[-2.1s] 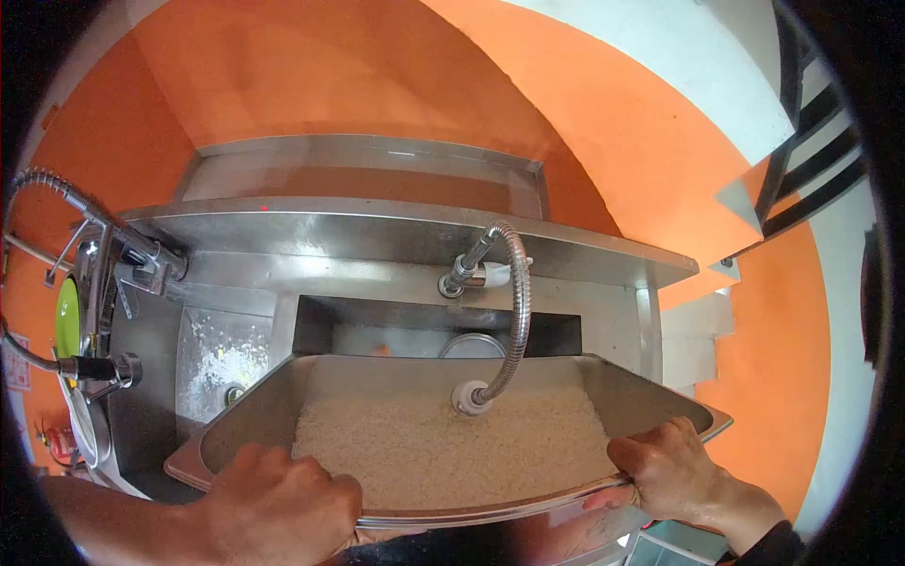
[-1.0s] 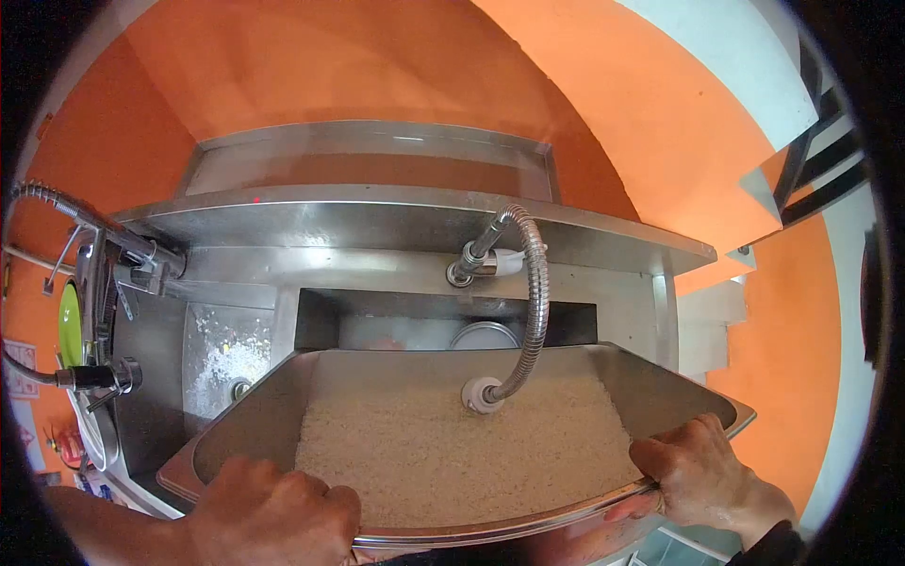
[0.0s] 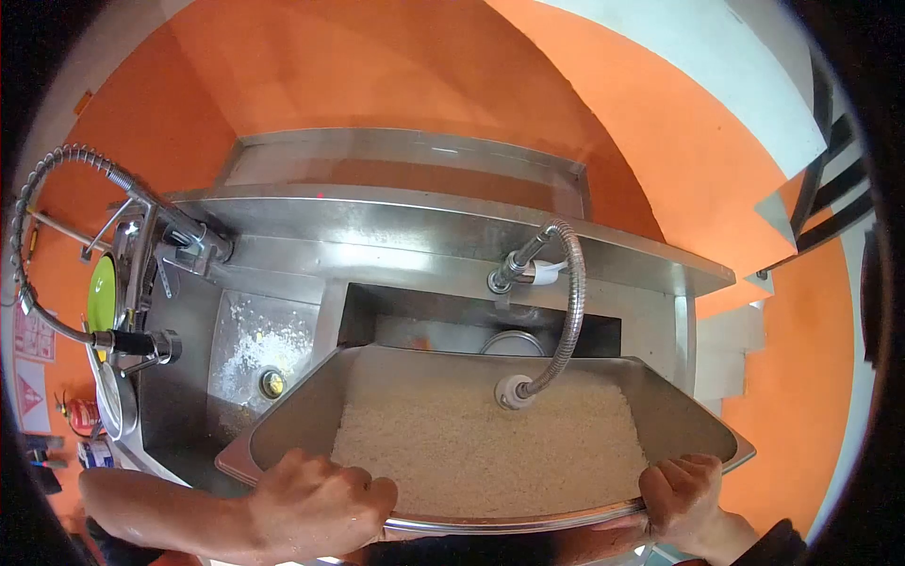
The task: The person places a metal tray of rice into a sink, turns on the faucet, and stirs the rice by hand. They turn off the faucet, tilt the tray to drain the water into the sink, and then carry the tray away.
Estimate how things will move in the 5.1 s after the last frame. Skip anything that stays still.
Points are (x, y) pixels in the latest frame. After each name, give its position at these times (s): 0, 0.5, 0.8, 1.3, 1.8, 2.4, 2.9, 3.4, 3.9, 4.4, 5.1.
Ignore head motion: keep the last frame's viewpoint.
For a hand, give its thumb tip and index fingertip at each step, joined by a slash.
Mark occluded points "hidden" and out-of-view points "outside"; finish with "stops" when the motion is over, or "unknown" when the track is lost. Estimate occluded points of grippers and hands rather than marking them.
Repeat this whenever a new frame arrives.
metal tray of rice: (486, 441) (487, 441) (486, 439) (475, 462) (488, 452) (478, 409) (482, 417) (470, 412) (466, 415) (458, 418) (456, 417)
flexible faucet spout with white spray head: (515, 392) (515, 392) (515, 392) (515, 392) (515, 392) (515, 392) (515, 392) (430, 354) (473, 347) (581, 357) (508, 347)
left hand: (366, 513)/(354, 503) (365, 514)/(347, 490) (350, 523)/(346, 489) (368, 529)/(353, 530) (393, 527)/(382, 516) (425, 505)/(398, 474) (426, 508)/(398, 474) (425, 505)/(396, 470) (424, 506)/(398, 468) (419, 508)/(392, 472) (418, 500)/(394, 473)
right hand: (628, 504)/(662, 498) (589, 518)/(654, 500) (588, 521)/(654, 504) (581, 533)/(615, 547) (546, 524)/(553, 530) (611, 307)/(619, 270) (558, 374)/(568, 340) (434, 353)/(441, 333) (466, 343)/(476, 323) (570, 357)/(581, 340) (507, 347)/(513, 325)

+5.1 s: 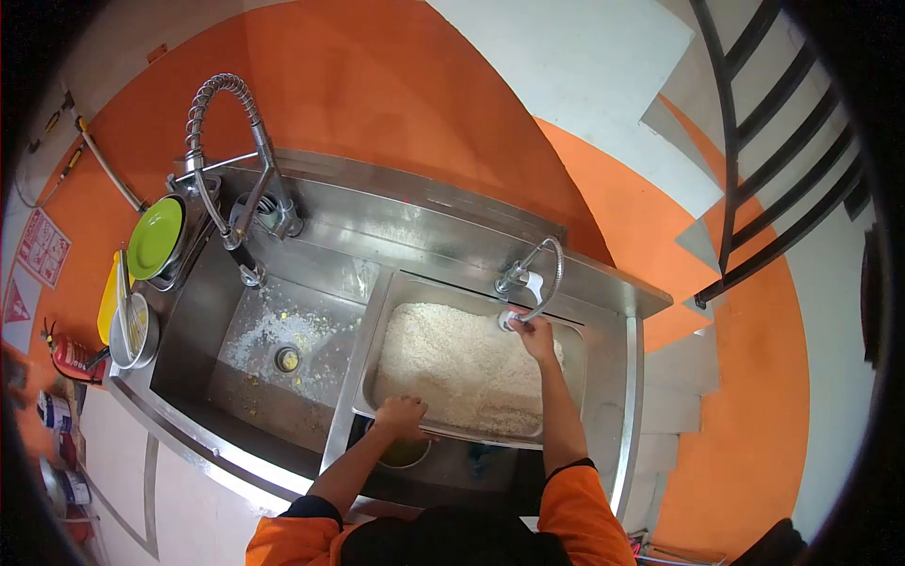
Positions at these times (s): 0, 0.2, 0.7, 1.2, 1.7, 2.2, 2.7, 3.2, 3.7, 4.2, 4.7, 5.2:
flexible faucet spout with white spray head: (509, 321) (494, 317) (462, 309) (517, 322) (575, 331) (519, 323) (463, 312) (545, 334) (535, 330) (463, 316) (537, 335) (539, 340)
right hand: (510, 319)/(514, 306) (497, 316)/(499, 303) (468, 307)/(468, 293) (515, 320)/(518, 309) (569, 328)/(570, 312) (520, 322)/(521, 310) (470, 310)/(471, 297) (540, 331)/(544, 318) (534, 329)/(539, 317) (470, 312)/(473, 301) (533, 331)/(536, 319) (535, 334)/(539, 323)

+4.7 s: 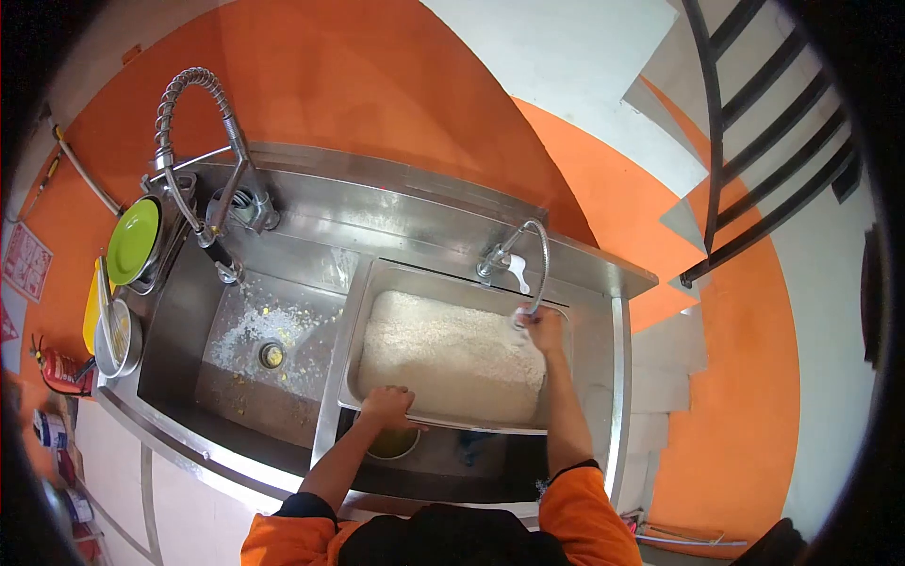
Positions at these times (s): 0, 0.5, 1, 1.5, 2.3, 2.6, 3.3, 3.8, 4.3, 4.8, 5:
flexible faucet spout with white spray head: (522, 318) (524, 323) (510, 325) (436, 308) (527, 320) (537, 328) (550, 332) (538, 316) (519, 324) (500, 346) (500, 346)
left hand: (426, 427)/(403, 404) (425, 428)/(402, 404) (426, 429)/(403, 403) (426, 426)/(403, 406) (425, 426)/(401, 406) (423, 426)/(402, 404) (425, 426)/(402, 403) (424, 426)/(403, 405) (427, 427)/(403, 404) (403, 339)/(385, 317) (419, 337)/(395, 320)
right hand: (517, 315)/(520, 302) (519, 318)/(523, 306) (504, 320)/(508, 308) (446, 301)/(449, 291) (520, 318)/(527, 305) (533, 324)/(538, 312) (544, 332)/(546, 320) (529, 313)/(533, 302) (517, 320)/(523, 309) (537, 360)/(547, 355) (503, 353)/(519, 346)

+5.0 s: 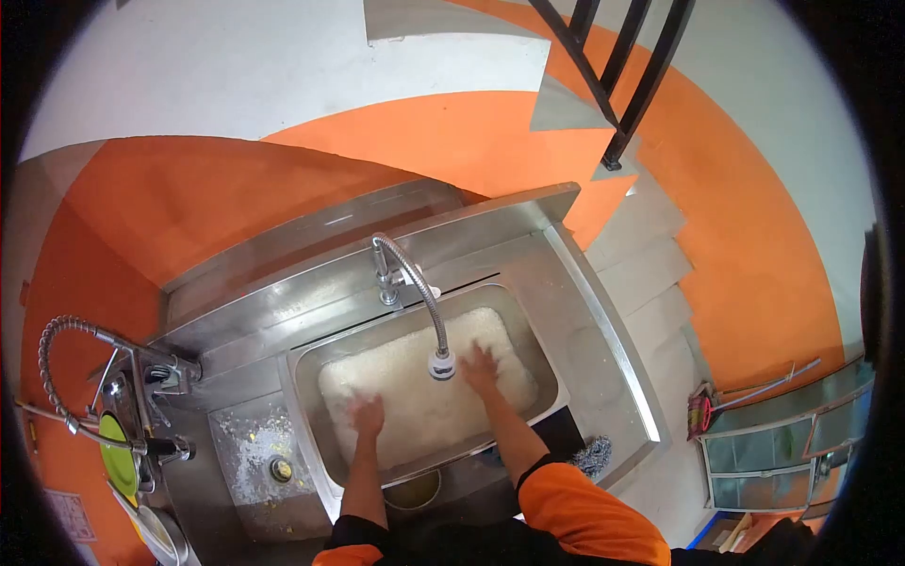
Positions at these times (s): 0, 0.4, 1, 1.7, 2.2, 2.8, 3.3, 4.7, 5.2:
left hand: (374, 391)/(345, 388) (442, 425)/(438, 414) (406, 406)/(399, 403) (385, 415)/(363, 423) (416, 387)/(409, 382) (368, 390)/(354, 373) (414, 425)/(404, 418) (418, 430)/(413, 432) (398, 383)/(389, 369)
right hand: (463, 355)/(476, 338) (401, 398)/(399, 388) (424, 356)/(419, 354) (482, 374)/(499, 374) (420, 384)/(417, 381) (472, 347)/(478, 332) (460, 423)/(460, 413) (454, 425)/(458, 424) (437, 350)/(432, 348)

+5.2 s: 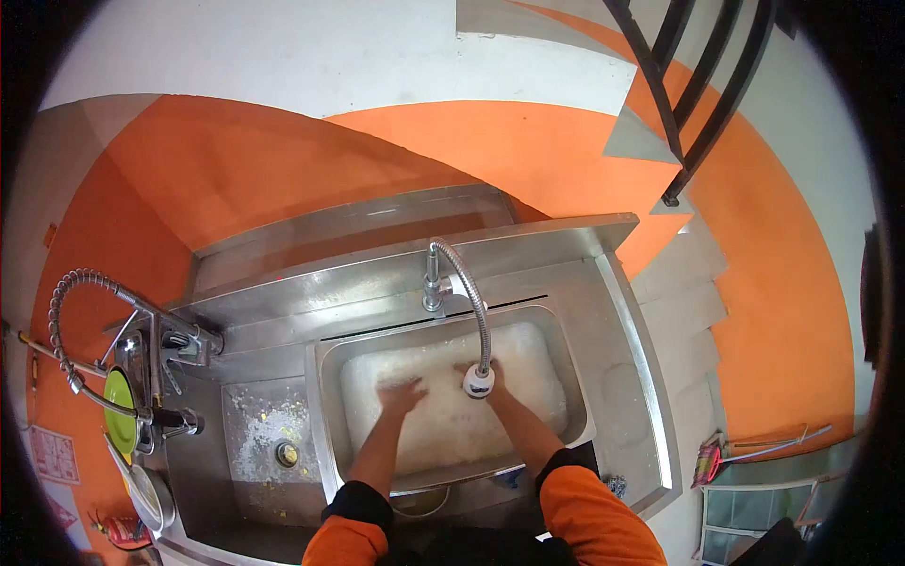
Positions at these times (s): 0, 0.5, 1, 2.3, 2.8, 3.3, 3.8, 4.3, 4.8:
left hand: (425, 390)/(418, 375) (396, 427)/(374, 420) (453, 423)/(451, 411) (458, 422)/(459, 413) (382, 391)/(370, 390) (450, 432)/(441, 429) (433, 421)/(430, 416) (390, 404)/(377, 392) (442, 427)/(436, 428)
right hand: (468, 362)/(463, 359) (508, 400)/(527, 382) (457, 400)/(455, 392) (441, 404)/(437, 398) (501, 378)/(514, 356) (467, 433)/(466, 432) (480, 405)/(482, 398) (510, 379)/(517, 373) (473, 427)/(472, 424)

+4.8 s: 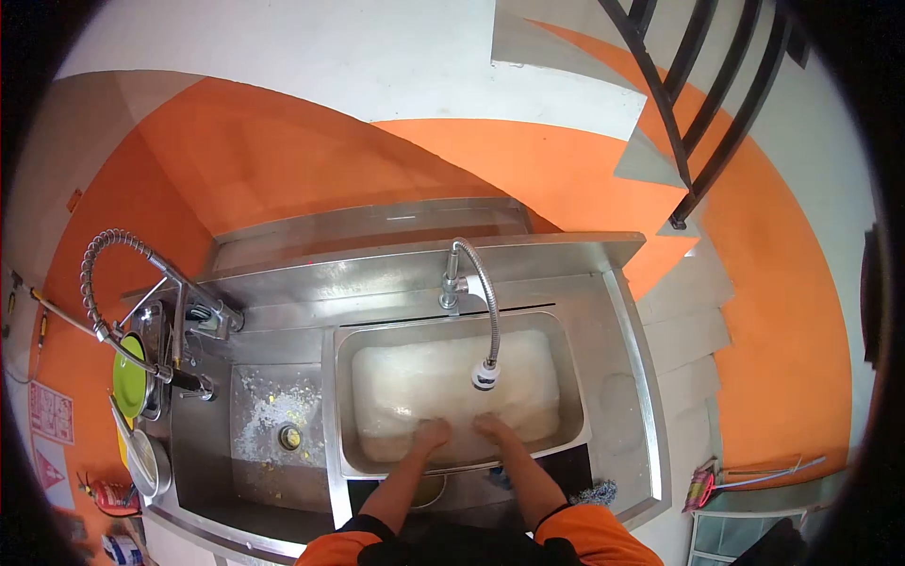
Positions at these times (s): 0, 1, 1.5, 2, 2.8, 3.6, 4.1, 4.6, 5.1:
left hand: (445, 420)/(439, 422) (399, 357)/(384, 355) (437, 371)/(438, 380) (440, 441)/(436, 438) (421, 414)/(417, 405) (401, 407)/(379, 395) (432, 425)/(427, 428) (414, 382)/(406, 363) (400, 389)/(394, 379)
right hand: (475, 426)/(473, 423) (519, 351)/(522, 345) (470, 378)/(464, 373) (471, 440)/(470, 435) (487, 394)/(486, 392) (522, 381)/(531, 373) (481, 427)/(479, 422) (493, 365)/(496, 350) (505, 372)/(507, 372)

